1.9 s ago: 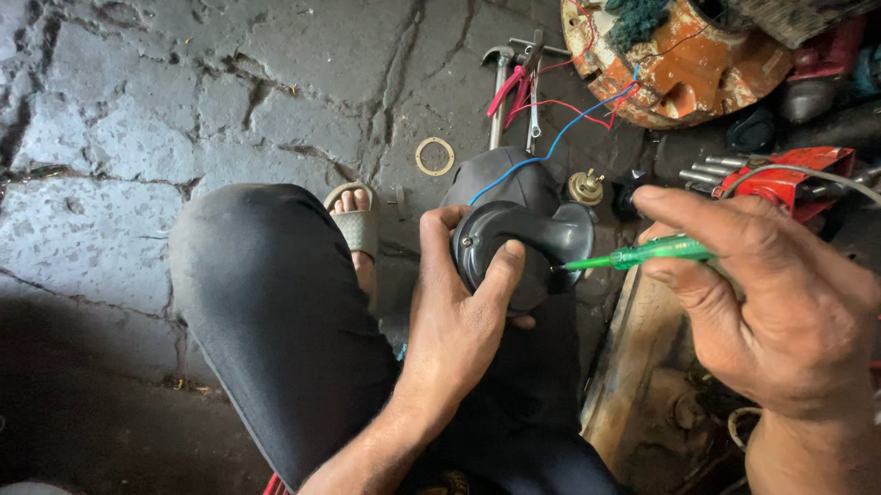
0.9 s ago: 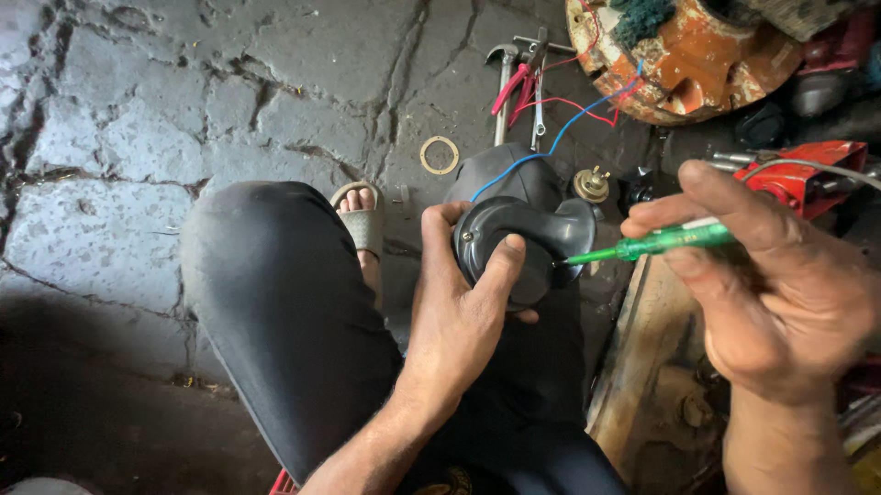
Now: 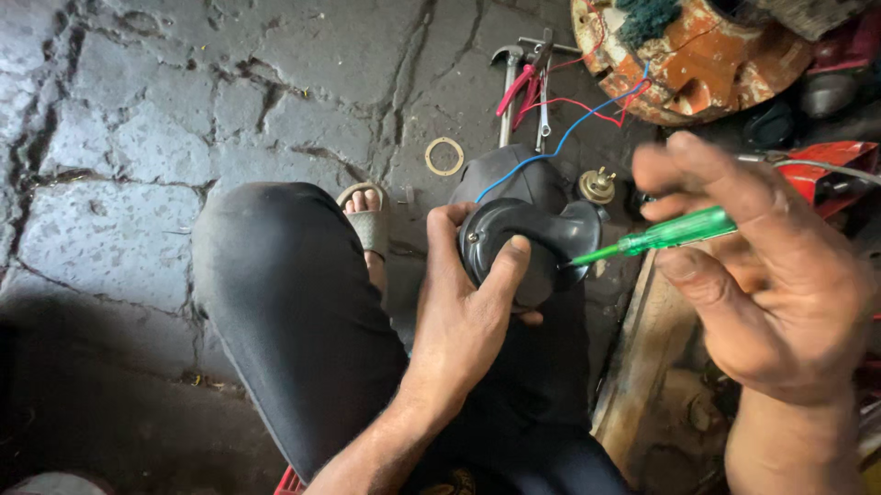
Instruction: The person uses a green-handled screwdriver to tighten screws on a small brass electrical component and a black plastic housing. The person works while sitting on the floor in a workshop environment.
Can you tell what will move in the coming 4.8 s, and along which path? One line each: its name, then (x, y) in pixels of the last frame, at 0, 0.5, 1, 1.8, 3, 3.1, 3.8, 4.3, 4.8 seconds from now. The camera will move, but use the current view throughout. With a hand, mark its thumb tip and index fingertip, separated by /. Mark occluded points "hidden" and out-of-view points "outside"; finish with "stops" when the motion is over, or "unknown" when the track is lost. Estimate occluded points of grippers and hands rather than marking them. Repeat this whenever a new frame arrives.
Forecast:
black plastic horn with brass body: (527, 247) (527, 246) (527, 247) (525, 248) (527, 253) (527, 253) (518, 254) (511, 252) (509, 251)
green-handled screwdriver: (652, 238) (638, 226) (638, 243) (648, 247) (607, 276) (616, 276) (608, 280) (564, 278) (557, 278)
left hand: (523, 241)/(485, 213) (523, 239)/(485, 212) (523, 238)/(488, 213) (518, 239)/(487, 216) (528, 253)/(494, 213) (530, 253)/(493, 209) (519, 256)/(488, 212) (512, 255)/(476, 210) (509, 253)/(477, 212)
right hand: (646, 238)/(687, 145) (656, 212)/(682, 144) (655, 239)/(678, 182) (653, 242)/(684, 177) (694, 306)/(638, 274) (675, 310)/(640, 268) (612, 294)/(635, 292) (589, 292)/(626, 302) (571, 286)/(603, 309)

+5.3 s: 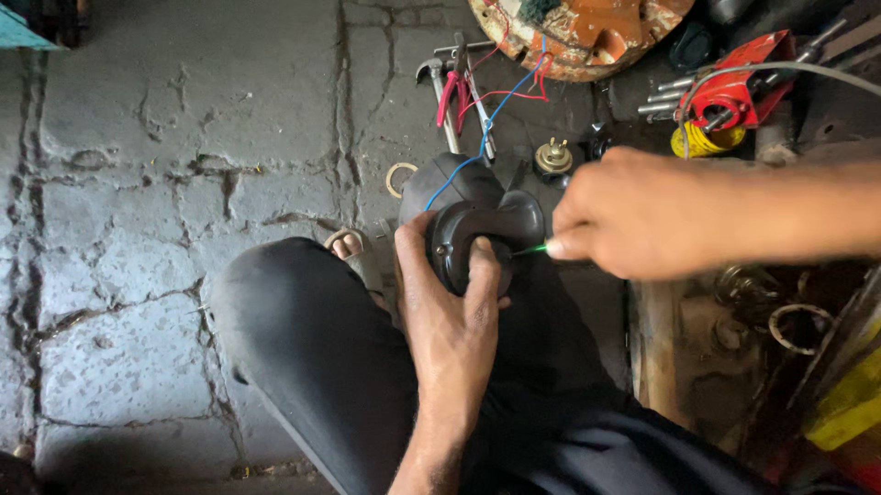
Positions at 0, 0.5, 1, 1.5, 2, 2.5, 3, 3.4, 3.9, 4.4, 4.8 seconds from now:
green-handled screwdriver: (541, 247) (535, 249) (539, 245) (547, 244) (555, 242) (543, 243) (556, 238) (549, 243) (542, 243) (546, 243) (531, 250)
right hand: (554, 258)/(588, 255) (589, 245)/(566, 229) (605, 250)/(580, 234) (594, 237)/(547, 216) (576, 255)/(539, 212) (566, 252)/(558, 239) (639, 251)/(573, 230) (570, 237)/(571, 234) (560, 244)/(573, 243) (595, 245)/(571, 226) (611, 255)/(552, 236)

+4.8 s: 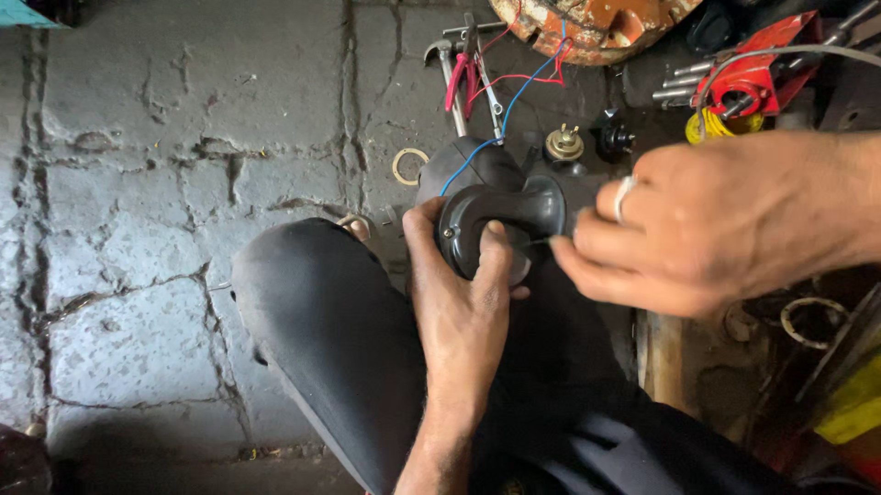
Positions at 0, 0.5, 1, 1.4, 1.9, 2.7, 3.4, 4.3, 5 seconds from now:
black plastic horn with brass body: (497, 226) (493, 225) (477, 228) (469, 230) (464, 229) (462, 231) (468, 228) (373, 239) (370, 235)
green-handled screwdriver: (544, 241) (556, 233) (564, 198) (555, 162) (566, 158) (560, 170) (568, 198) (574, 139) (463, 197)
left hand: (499, 226)/(456, 201) (495, 223)/(455, 200) (473, 219)/(441, 205) (460, 211)/(440, 203) (454, 208)/(438, 199) (453, 208)/(438, 204) (411, 224)/(467, 224) (348, 248)/(355, 216) (355, 250)/(345, 228)
right hand: (627, 247)/(566, 226) (603, 247)/(557, 201) (560, 203)/(511, 177) (557, 188)/(527, 128) (555, 173)/(528, 121) (536, 202)/(513, 131) (541, 242)/(515, 177) (555, 96)/(560, 91) (435, 184)/(443, 176)

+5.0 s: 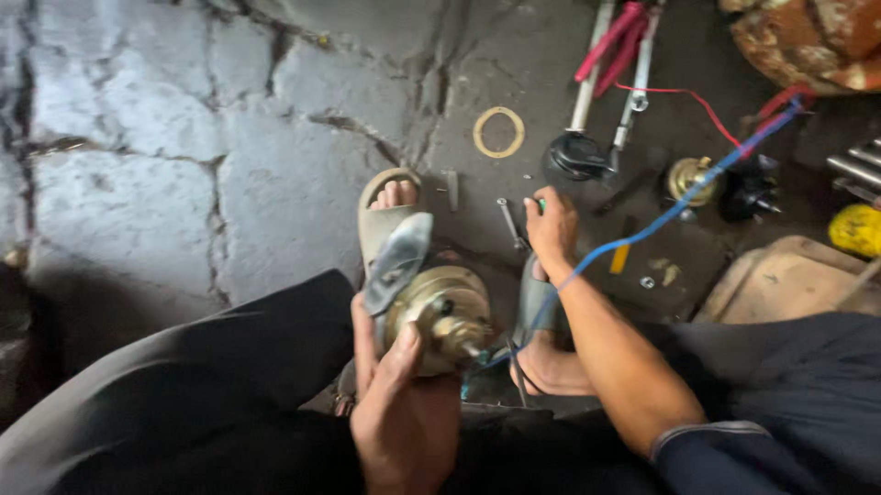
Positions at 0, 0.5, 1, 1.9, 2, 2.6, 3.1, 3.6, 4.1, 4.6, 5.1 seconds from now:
black plastic horn with brass body: (427, 302) (462, 299) (512, 314) (528, 327) (529, 325) (539, 327) (537, 346) (542, 362) (548, 365) (549, 365) (554, 372)
green-handled screwdriver: (541, 206) (569, 215) (717, 395) (635, 404) (628, 413) (624, 435) (611, 461) (625, 471) (644, 460) (646, 448) (642, 464)
left hand: (403, 334)/(398, 264) (398, 316)/(429, 275) (479, 340)/(482, 300) (523, 380)/(495, 308) (524, 377)/(497, 314) (531, 379)/(502, 304) (532, 402)/(507, 330) (536, 420)/(510, 342) (537, 426)/(513, 348) (543, 426)/(515, 347) (546, 438)/(521, 349)
right hand: (515, 175)/(530, 171) (548, 189)/(558, 189) (653, 340)/(667, 337) (559, 373)/(568, 356) (560, 373)/(571, 364) (573, 377)/(584, 367) (572, 396)/(587, 392) (569, 403)/(593, 406) (567, 407)/(589, 407) (571, 402)/(596, 398) (573, 404)/(598, 406)

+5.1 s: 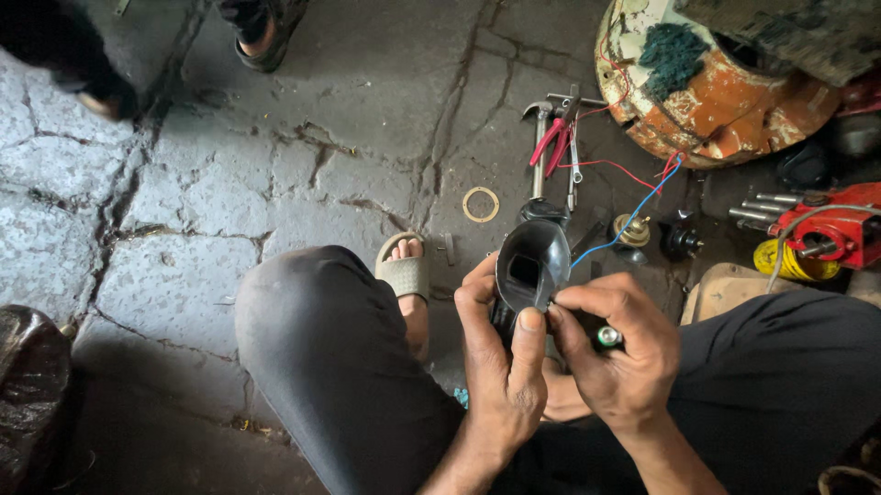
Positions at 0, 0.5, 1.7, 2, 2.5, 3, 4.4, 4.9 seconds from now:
black plastic horn with brass body: (531, 275) (535, 276) (509, 282) (504, 284) (503, 287) (500, 293) (515, 317) (506, 327)
green-handled screwdriver: (607, 337) (608, 364) (584, 340) (580, 331) (583, 333) (608, 325) (612, 412) (604, 372)
left hand: (532, 311)/(509, 277) (523, 309)/(507, 270) (489, 297)/(491, 287) (482, 294)/(488, 286) (474, 291)/(485, 288) (456, 287)/(483, 276) (471, 347)/(512, 274) (482, 325)/(524, 305)
right hand: (553, 311)/(567, 297) (567, 319)/(569, 297) (543, 315)/(538, 292) (535, 312)/(532, 293) (535, 316)/(522, 291) (628, 331)/(606, 296) (653, 450)/(650, 394) (643, 404)/(640, 360)

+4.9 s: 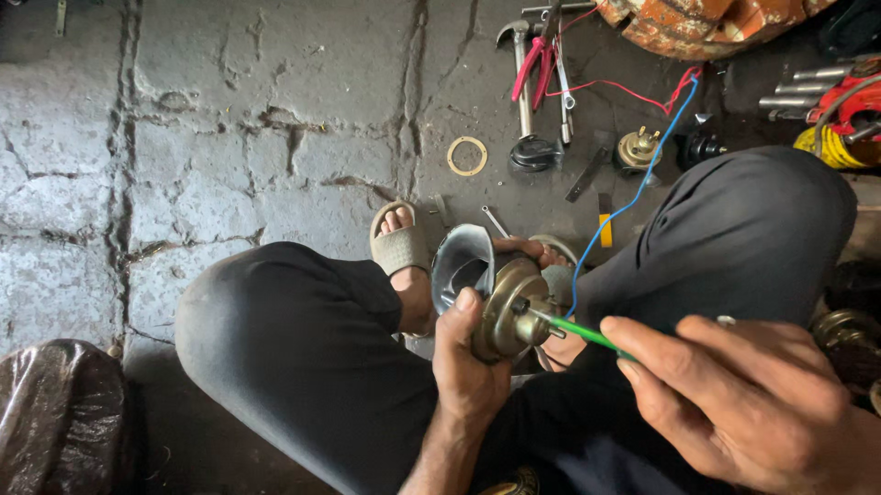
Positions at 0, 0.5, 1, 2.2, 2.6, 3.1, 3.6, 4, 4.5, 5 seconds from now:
black plastic horn with brass body: (490, 294) (485, 295) (476, 303) (509, 330) (511, 335) (509, 333) (501, 331) (506, 331) stops
green-handled screwdriver: (589, 334) (583, 332) (575, 337) (589, 369) (574, 372) (598, 369) (572, 365) (618, 369) (586, 361) (562, 357)
left hand: (461, 298)/(509, 267) (455, 302)/(502, 277) (462, 320)/(497, 277) (520, 353)/(527, 284) (512, 357)/(520, 283) (500, 352)/(516, 279) (493, 351)/(507, 276) stops
right hand: (636, 362)/(625, 319) (617, 360)/(606, 317) (607, 369)/(600, 339) (611, 419)/(644, 397) (602, 389)/(634, 430) (647, 388)/(632, 352) (591, 397)/(602, 398) (621, 397)/(622, 363) (640, 393)/(640, 349) (590, 373)/(614, 407)

